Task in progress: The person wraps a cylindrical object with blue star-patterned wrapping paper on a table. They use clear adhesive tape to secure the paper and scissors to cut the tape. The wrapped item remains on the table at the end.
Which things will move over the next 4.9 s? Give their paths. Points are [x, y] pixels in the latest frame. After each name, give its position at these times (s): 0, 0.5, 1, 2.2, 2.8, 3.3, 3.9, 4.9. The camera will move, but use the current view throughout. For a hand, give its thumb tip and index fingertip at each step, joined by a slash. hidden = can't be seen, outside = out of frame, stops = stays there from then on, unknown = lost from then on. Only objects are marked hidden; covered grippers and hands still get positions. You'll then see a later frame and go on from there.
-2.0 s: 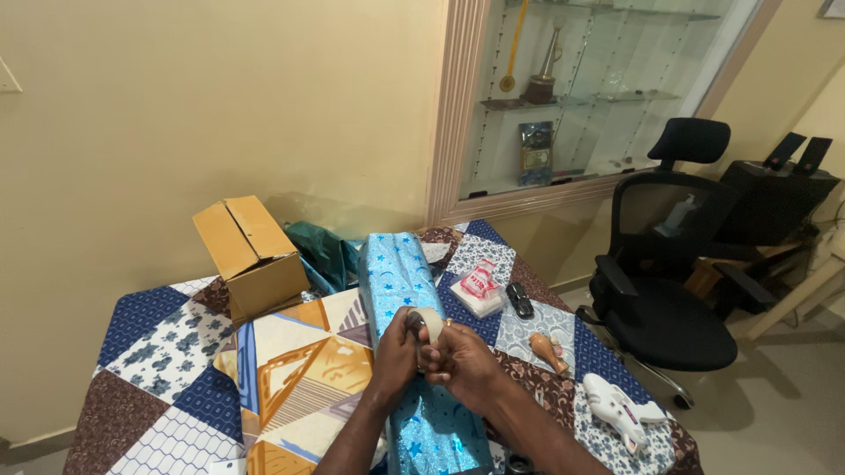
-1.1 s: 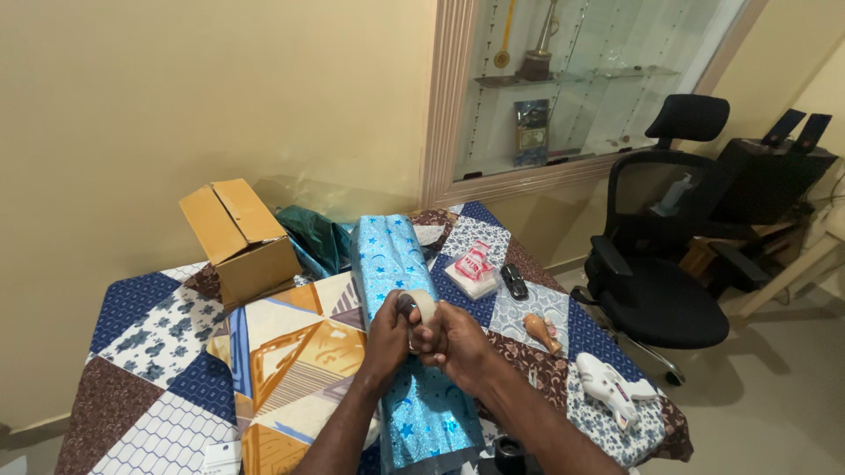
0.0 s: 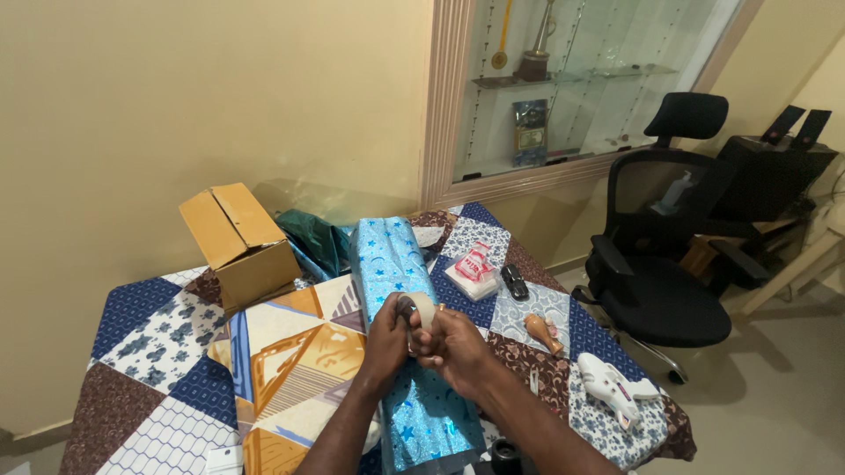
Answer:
roll of clear adhesive tape: [419, 315] [418, 317] [421, 317] [421, 314] [443, 315] [509, 328] hidden hidden
roll of clear adhesive tape: hidden hidden hidden outside outside outside outside [287, 429]
left hand: [407, 310]/[414, 308] [404, 314]/[415, 306] [409, 309]/[417, 304] [403, 311]/[413, 298] [426, 311]/[420, 289] [203, 451]/[203, 446] outside [303, 401]/[298, 382]
right hand: [429, 329]/[417, 323] [431, 320]/[417, 323] [437, 314]/[415, 325] [438, 315]/[415, 324] [459, 313]/[440, 315] [505, 330]/[502, 340] [504, 382]/[509, 382] [384, 407]/[370, 387]

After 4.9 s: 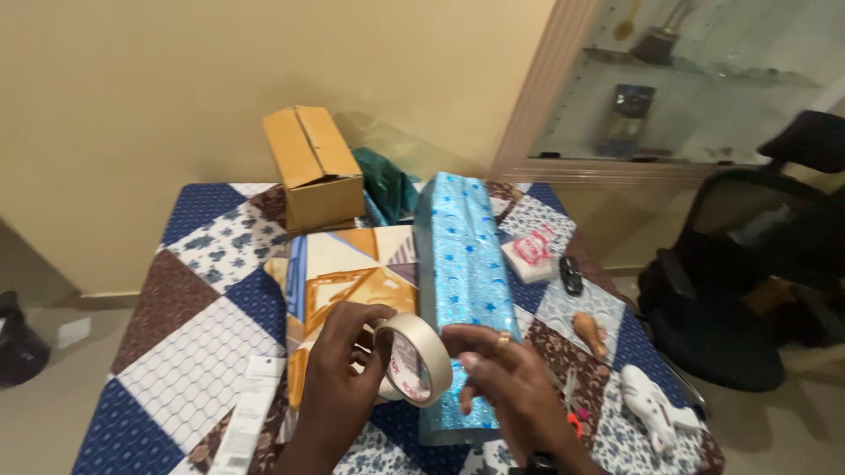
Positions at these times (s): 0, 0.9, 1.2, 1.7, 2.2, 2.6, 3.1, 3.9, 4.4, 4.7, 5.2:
roll of clear adhesive tape: [412, 360] [472, 340] [471, 325] [477, 315] [488, 329] [492, 315] [508, 325] [504, 329] [527, 339] [547, 341] [585, 342]
left hand: [392, 336]/[390, 316] [449, 319]/[455, 298] [444, 325]/[448, 297] [468, 322]/[457, 279] [454, 306]/[470, 278] [463, 282]/[479, 292] [478, 309]/[486, 282] [482, 338]/[490, 347] [495, 343]/[507, 358] [509, 342]/[522, 362] [533, 349]/[545, 364]
right hand: [469, 363]/[450, 339] [497, 349]/[459, 337] [495, 346]/[463, 333] [496, 345]/[464, 322] [503, 355]/[462, 320] [511, 349]/[472, 303] [522, 357]/[481, 301] [518, 364]/[479, 317] [543, 348]/[495, 322] [560, 356]/[510, 331] [582, 349]/[532, 329]

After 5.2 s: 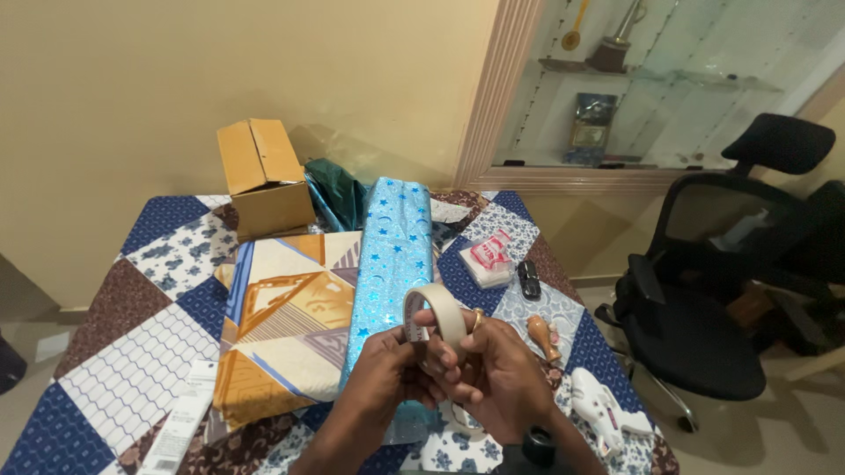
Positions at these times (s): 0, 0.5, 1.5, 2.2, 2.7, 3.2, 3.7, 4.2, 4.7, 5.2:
roll of clear adhesive tape: [434, 325] [416, 319] [397, 318] [412, 313] [410, 291] [408, 272] [407, 282] [400, 282] [399, 267] [401, 257]
left hand: [432, 343]/[442, 358] [403, 325]/[418, 358] [402, 318]/[400, 304] [405, 309]/[393, 311] [409, 284]/[399, 290] [388, 269]/[400, 281] [387, 261]/[391, 283] [387, 240]/[392, 272] [380, 228]/[396, 266] [395, 234]/[407, 228]
right hand: [470, 341]/[427, 323] [438, 323]/[404, 314] [424, 344]/[417, 322] [418, 327]/[414, 330] [416, 301]/[411, 304] [419, 275]/[417, 259] [430, 283]/[418, 287] [422, 289]/[402, 278] [423, 277]/[401, 262] [426, 267]/[405, 249]

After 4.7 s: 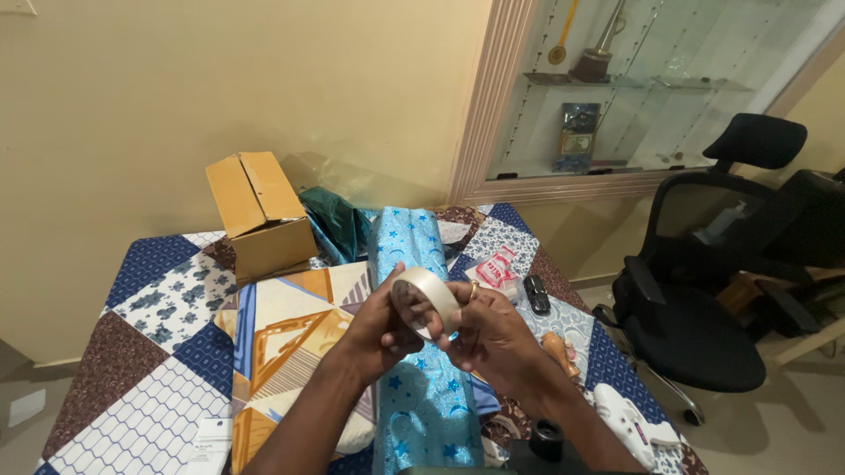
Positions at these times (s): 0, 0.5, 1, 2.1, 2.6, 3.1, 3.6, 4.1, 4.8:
roll of clear adhesive tape: [425, 303] [431, 296] [432, 289] [435, 289] [439, 288] [433, 292] [435, 291] [440, 289] [389, 295]
left hand: [397, 262]/[420, 301] [422, 272]/[431, 262] [412, 262]/[434, 273] [430, 300]/[438, 322] [432, 286]/[429, 245] [418, 272]/[426, 290] [421, 289]/[435, 310] [427, 300]/[440, 325] [374, 305]/[391, 318]
right hand: [457, 315]/[429, 300] [463, 306]/[435, 287] [459, 311]/[431, 291] [442, 321]/[429, 290] [450, 307]/[437, 283] [449, 314]/[426, 281] [449, 316]/[434, 290] [448, 320]/[437, 300] [442, 333]/[437, 298]

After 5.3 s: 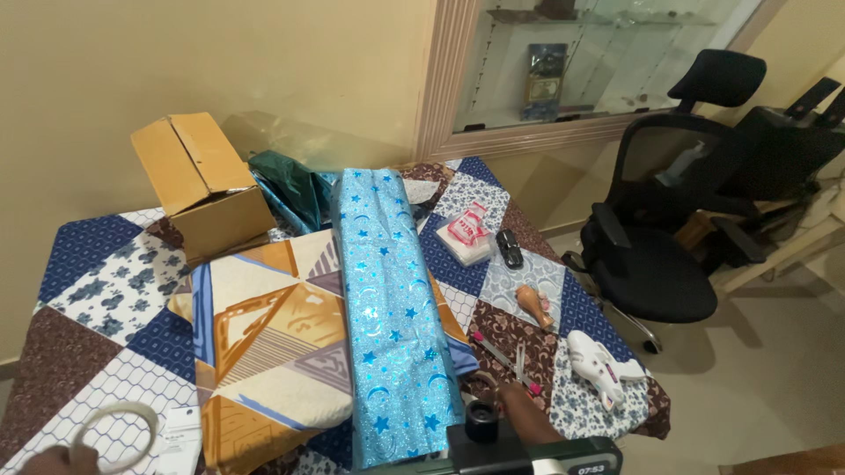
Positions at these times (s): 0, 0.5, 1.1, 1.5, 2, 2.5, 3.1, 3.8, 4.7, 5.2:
roll of clear adhesive tape: [478, 388] [510, 358] [427, 304] [420, 310] [422, 313] [424, 278] [415, 290] [412, 284] stops
roll of clear adhesive tape: [252, 367] [151, 472] stops
right hand: [495, 385]/[484, 397] [522, 361]/[513, 355] [457, 320]/[431, 318] [449, 319]/[422, 326] [461, 281]/[449, 326] [478, 286]/[454, 266] [449, 295]/[423, 288] [429, 278]/[406, 291] [418, 282]/[397, 282] [426, 279]/[398, 285]

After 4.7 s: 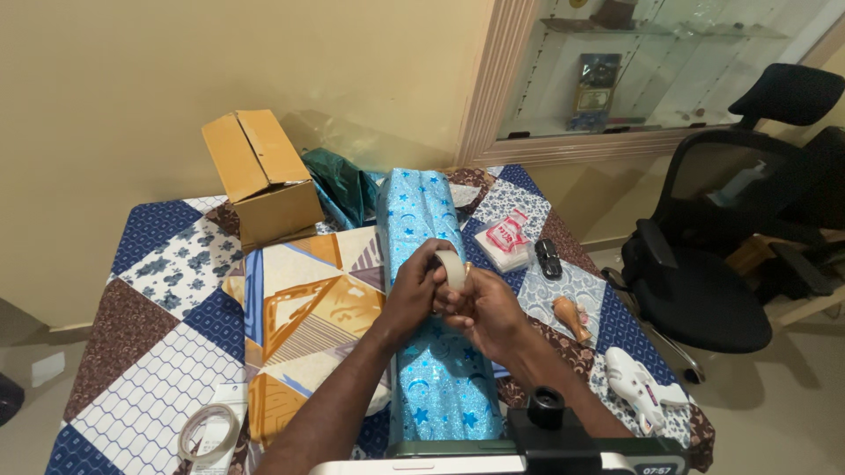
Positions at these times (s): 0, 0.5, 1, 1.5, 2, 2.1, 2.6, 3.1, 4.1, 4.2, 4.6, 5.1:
right hand: [460, 280]/[439, 279] [468, 279]/[440, 282] [465, 280]/[431, 278] [461, 280]/[440, 281] [457, 281]/[437, 277] [457, 283]/[436, 276] [465, 271]/[432, 275] [463, 278]/[439, 283] [458, 283]/[438, 277] [456, 284]/[436, 277] [464, 290]/[447, 267] [464, 286]/[462, 276]

